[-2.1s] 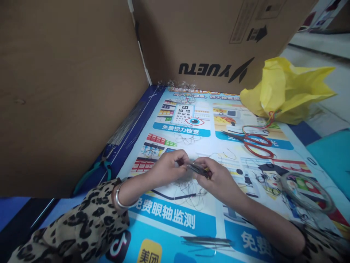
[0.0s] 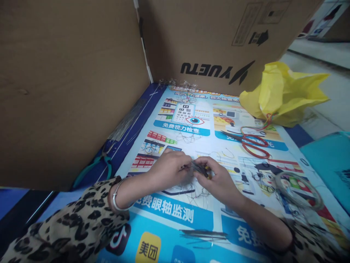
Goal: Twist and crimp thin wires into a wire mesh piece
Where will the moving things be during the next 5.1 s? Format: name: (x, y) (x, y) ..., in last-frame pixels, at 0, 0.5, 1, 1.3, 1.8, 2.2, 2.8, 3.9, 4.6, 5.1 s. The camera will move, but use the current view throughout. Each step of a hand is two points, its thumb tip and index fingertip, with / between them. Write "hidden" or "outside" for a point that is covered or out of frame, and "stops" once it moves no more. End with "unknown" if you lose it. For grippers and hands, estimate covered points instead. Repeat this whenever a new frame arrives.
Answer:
right hand: (198, 173)/(195, 164) (203, 175)/(192, 163) (197, 173)/(196, 168) (199, 173)/(197, 169) (199, 174)/(196, 168) (199, 173)/(198, 171) (198, 173)/(197, 168) (198, 177)/(198, 175) (196, 177)/(196, 175) (195, 175)/(193, 168)

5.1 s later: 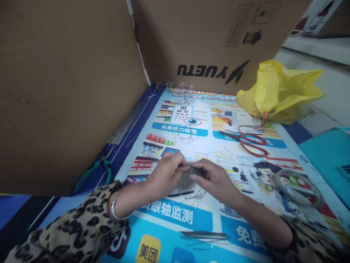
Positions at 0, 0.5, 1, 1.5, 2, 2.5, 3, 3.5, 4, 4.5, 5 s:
yellow-handled needle-nose pliers: (200, 172) (199, 172) (196, 174) (196, 175) (198, 179) (199, 182) (198, 182) (198, 168) (198, 172) stops
wire mesh piece: (190, 189) (186, 185) (187, 186) (185, 187) (183, 187) (181, 189) (181, 189) (180, 177) stops
left hand: (184, 166)/(185, 171) (185, 165)/(185, 169) (184, 166)/(185, 170) (185, 169)/(185, 173) (189, 173)/(184, 174) (190, 176)/(186, 179) (191, 179)/(187, 181) (183, 161)/(184, 163) (181, 162)/(181, 165) (184, 166)/(183, 169) (186, 167)/(184, 170)
right hand: (193, 176)/(191, 169) (197, 178)/(191, 163) (196, 180)/(194, 165) (196, 181)/(194, 167) (199, 184)/(193, 174) (196, 189)/(189, 179) (196, 189)/(189, 179) (197, 172)/(192, 163) (197, 178)/(186, 170) (197, 180)/(191, 172) (198, 177)/(194, 171)

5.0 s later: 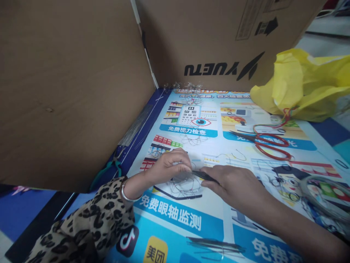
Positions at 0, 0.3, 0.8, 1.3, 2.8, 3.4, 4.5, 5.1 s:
yellow-handled needle-nose pliers: (206, 176) (207, 176) (207, 176) (206, 175) (209, 174) (236, 153) (244, 154) (235, 155)
wire mesh piece: (185, 182) (185, 182) (185, 182) (184, 181) (185, 181) (188, 174) (192, 173) (191, 174)
left hand: (192, 169)/(190, 173) (192, 167)/(192, 171) (192, 166)/(191, 170) (193, 164)/(190, 169) (190, 161)/(188, 165) (193, 153)/(192, 156) (196, 157)/(196, 157) (195, 153)/(195, 157)
right hand: (206, 180)/(202, 174) (205, 180)/(201, 173) (204, 180)/(200, 173) (204, 178)/(202, 174) (206, 178)/(202, 169) (235, 155)/(236, 156) (248, 156)/(249, 158) (250, 158)/(247, 159)

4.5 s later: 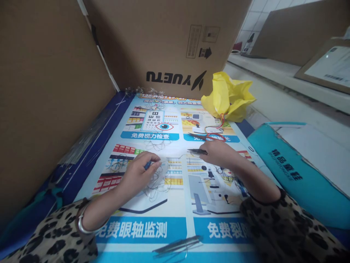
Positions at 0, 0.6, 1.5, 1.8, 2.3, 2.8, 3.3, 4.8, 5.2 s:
yellow-handled needle-nose pliers: (200, 152) (193, 154) (200, 146) (194, 149) (196, 147) (185, 153) (191, 155) (183, 192) (177, 195)
short thin wire: hidden hidden hidden (183, 152) (186, 147) (175, 155) (174, 166) (172, 171) (171, 176)
left hand: (159, 163)/(159, 163) (157, 160)/(158, 163) (149, 158)/(155, 155) (145, 156)/(152, 153) (143, 160)/(152, 157) (169, 174)/(169, 165) (165, 173)/(164, 186) (158, 172)/(162, 174) (162, 180)/(164, 182)
right hand: (202, 154)/(203, 155) (203, 155)/(202, 156) (201, 148)/(205, 150) (203, 150)/(201, 152) (201, 152)/(201, 151) (182, 160)/(183, 164) (180, 163)/(182, 168) (179, 189)/(169, 205) (172, 196)/(173, 221)

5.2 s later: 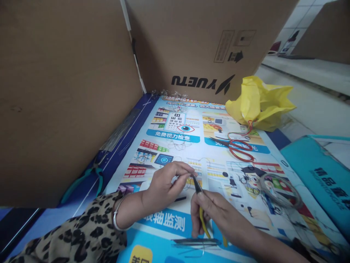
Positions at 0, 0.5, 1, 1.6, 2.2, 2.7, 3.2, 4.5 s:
right hand: (196, 193)/(194, 216) (197, 189)/(195, 214) (193, 193)/(195, 212) (194, 193)/(200, 196) (195, 193)/(202, 207) (195, 192)/(202, 206) (195, 192)/(203, 208) (193, 193)/(201, 206)

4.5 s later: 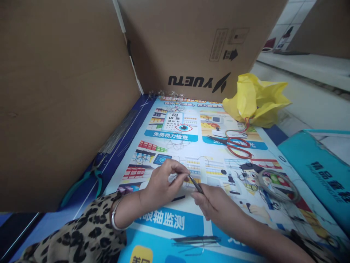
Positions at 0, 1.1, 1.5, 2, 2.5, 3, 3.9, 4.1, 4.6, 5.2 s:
short thin wire: (189, 175) (187, 186) (190, 171) (191, 172) (187, 175) stops
left hand: (184, 174)/(186, 171) (181, 178)/(187, 182) (182, 165)/(185, 167) (186, 175)/(185, 173) (186, 172)/(181, 172) (187, 174)/(182, 174) (180, 178)/(184, 180) stops
right hand: (191, 192)/(199, 204) (196, 197)/(200, 194) (197, 189)/(205, 200) (197, 188)/(203, 201) (192, 194)/(200, 211) (192, 192)/(199, 208) (192, 190)/(201, 203) stops

